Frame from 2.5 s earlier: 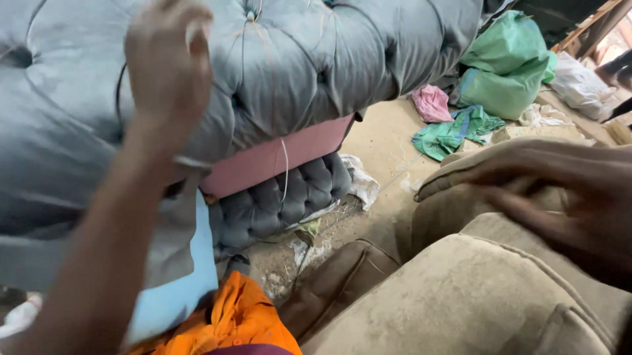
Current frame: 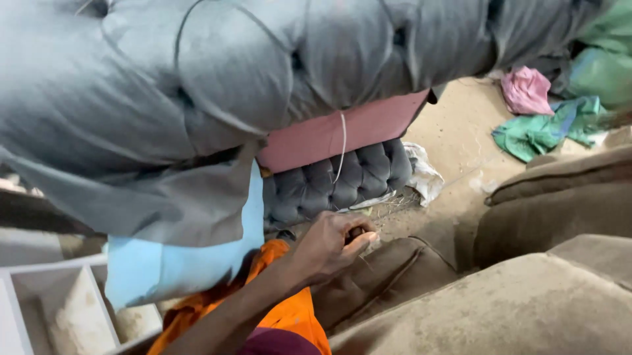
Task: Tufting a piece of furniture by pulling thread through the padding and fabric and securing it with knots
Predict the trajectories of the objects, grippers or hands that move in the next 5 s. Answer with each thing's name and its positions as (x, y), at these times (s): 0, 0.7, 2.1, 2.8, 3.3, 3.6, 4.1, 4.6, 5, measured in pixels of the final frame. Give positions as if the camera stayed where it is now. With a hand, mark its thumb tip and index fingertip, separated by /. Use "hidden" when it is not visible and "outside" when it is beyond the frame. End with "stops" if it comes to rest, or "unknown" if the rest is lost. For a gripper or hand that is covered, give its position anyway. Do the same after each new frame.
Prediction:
length of tan twine: hidden (369, 225) (328, 200) stops
left hand: (375, 235)/(377, 237) (349, 236)/(349, 232) (315, 206)/(314, 205) (335, 205)/(335, 202) (332, 197)/(332, 195) (334, 191)/(328, 202) (326, 194)/(329, 194) stops

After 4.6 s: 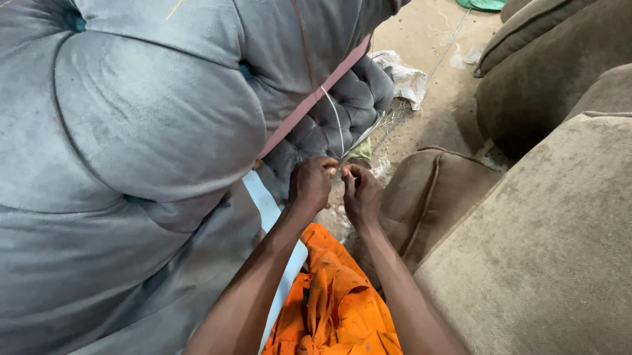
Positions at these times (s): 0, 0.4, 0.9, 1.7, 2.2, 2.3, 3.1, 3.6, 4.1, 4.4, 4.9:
long metal tufting needle: (337, 118) (337, 118) (337, 118) (337, 118) (337, 118) (337, 118) (337, 136) (337, 135) (332, 135) (339, 128) (341, 124)
length of tan twine: (339, 169) (339, 169) (337, 172) (340, 174) (327, 175) (317, 175) (311, 222) (316, 229) (327, 193) (322, 204) (323, 212)
left hand: (334, 169)/(339, 164) (334, 171)/(340, 165) (332, 170)/(339, 166) (339, 170)/(341, 167) (312, 184)/(314, 180) (296, 182)/(293, 183) (274, 236)/(274, 231) (314, 273)/(314, 277) (323, 196)/(322, 189) (303, 234)/(303, 236) (313, 253)/(307, 254)
right hand: (344, 167)/(343, 170) (343, 167)/(342, 169) (341, 172)/(340, 174) (341, 177)/(339, 178) (342, 176)/(337, 175) (339, 183)/(336, 178) (332, 186)/(324, 190) (335, 184)/(325, 187) (329, 185)/(324, 192) (338, 175)/(332, 184) (341, 177)/(333, 183)

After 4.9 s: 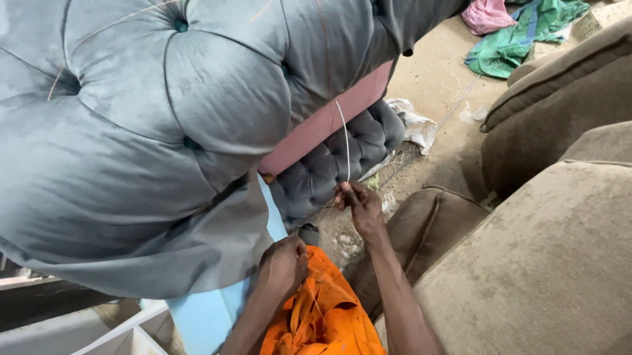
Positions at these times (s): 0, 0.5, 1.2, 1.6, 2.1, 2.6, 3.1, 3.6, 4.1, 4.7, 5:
long metal tufting needle: (347, 138) (334, 118) (338, 139) (336, 118) (338, 116) (337, 115) (337, 118) (339, 115) (337, 112) hidden hidden
length of tan twine: (322, 215) (331, 136) (335, 137) (320, 155) (323, 181) (334, 162) (335, 143) (342, 148) (319, 156) (301, 163) (313, 134)
left hand: (307, 251)/(302, 253) (341, 134)/(333, 127) (335, 112)/(333, 112) (313, 186)/(302, 175) (309, 224)/(308, 219) (329, 187)/(312, 169) (327, 137)/(328, 140) (340, 160)/(340, 159) (319, 180)/(325, 193) (309, 181)/(314, 180) (322, 204)/(330, 207)
right hand: (342, 186)/(334, 191) (323, 185)/(326, 179) (334, 155)/(332, 153) (332, 134)/(333, 132) (348, 164)/(349, 143) (346, 151)/(345, 147) (348, 150)/(344, 146) (341, 142)/(343, 139) (331, 123)/(335, 123) (363, 125)/(372, 108) (334, 154)/(323, 148)

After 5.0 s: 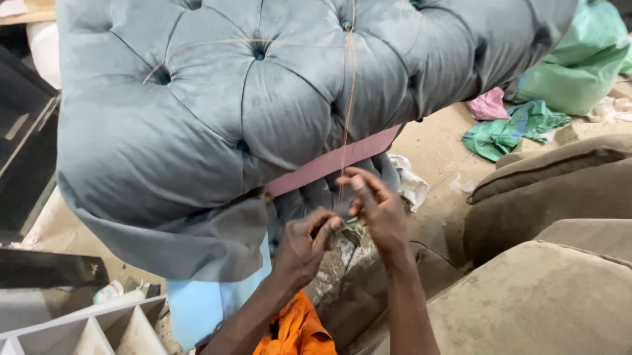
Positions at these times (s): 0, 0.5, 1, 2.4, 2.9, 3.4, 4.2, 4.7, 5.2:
length of tan twine: (345, 158) (341, 157) (332, 214) (322, 222) (398, 225) (261, 119) (270, 120) (266, 124) (271, 127)
teal covered button: (347, 26) (347, 56) (347, 136) (240, 129) (369, 213) (232, 36) (258, 40) (272, 42) (280, 42)
left hand: (338, 218)/(343, 223) (324, 214)/(336, 204) (337, 161)/(347, 154) (262, 123)/(264, 167) (386, 214)/(375, 241) (278, 40)/(287, 43) (292, 31)/(294, 48) (282, 32)/(290, 39) (290, 33)/(292, 44)
right hand: (359, 178)/(348, 172) (342, 210)/(334, 214) (336, 246)/(333, 255) (405, 290)/(402, 297) (438, 217)/(429, 210) (342, 169)/(340, 160) (349, 156)/(353, 154) (348, 145)/(352, 147) (374, 136)/(377, 132)

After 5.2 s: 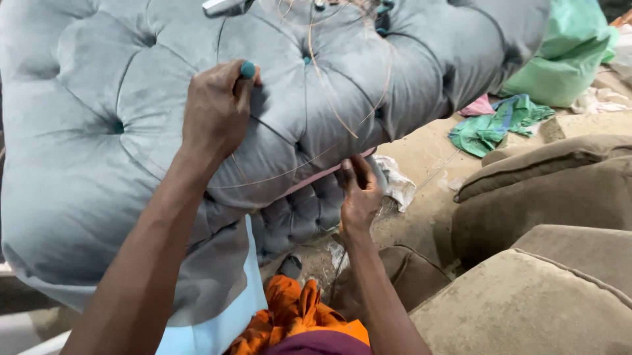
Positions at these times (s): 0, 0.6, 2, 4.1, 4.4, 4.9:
long metal tufting needle: hidden (239, 28) (428, 239) hidden hidden (397, 163)
length of tan twine: (238, 170) (235, 177) hidden hidden hidden (311, 119)
teal covered button: (248, 70) (252, 73) (381, 298) hidden (315, 17) (349, 13)
left hand: (251, 74)/(255, 84) (260, 75)/(260, 88) (386, 290)/(384, 284) (333, 34)/(328, 38) (327, 27)/(322, 39) (350, 15)/(353, 30)
right hand: (348, 163)/(353, 156) (335, 170)/(342, 161) (475, 164)/(449, 156) (417, 155)/(395, 149) (412, 175)/(415, 164) (408, 182)/(403, 173)

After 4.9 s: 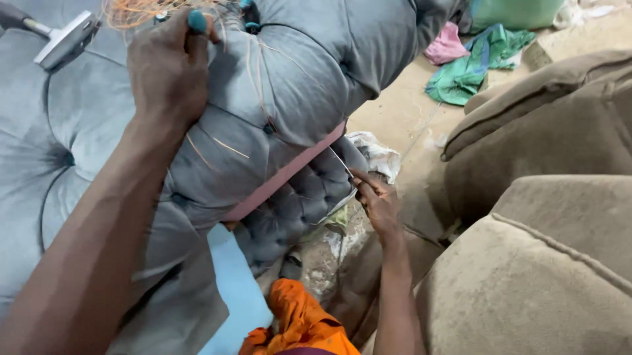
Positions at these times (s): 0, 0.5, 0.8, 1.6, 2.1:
long metal tufting needle: (341, 163) (334, 155) (326, 147) (336, 145) hidden
length of tan twine: (200, 156) (196, 157) (198, 161) (212, 177) (209, 172)
teal covered button: (197, 22) (194, 21) (203, 26) (214, 31) (213, 31)
left hand: (201, 24)/(213, 39) (198, 21)/(212, 40) (213, 24)/(216, 43) (219, 34)/(219, 40) (218, 37)/(224, 42)
right hand: (356, 181)/(350, 171) (347, 170)/(338, 160) (332, 151)/(322, 143) (336, 150)/(334, 143) (327, 151)/(343, 156)

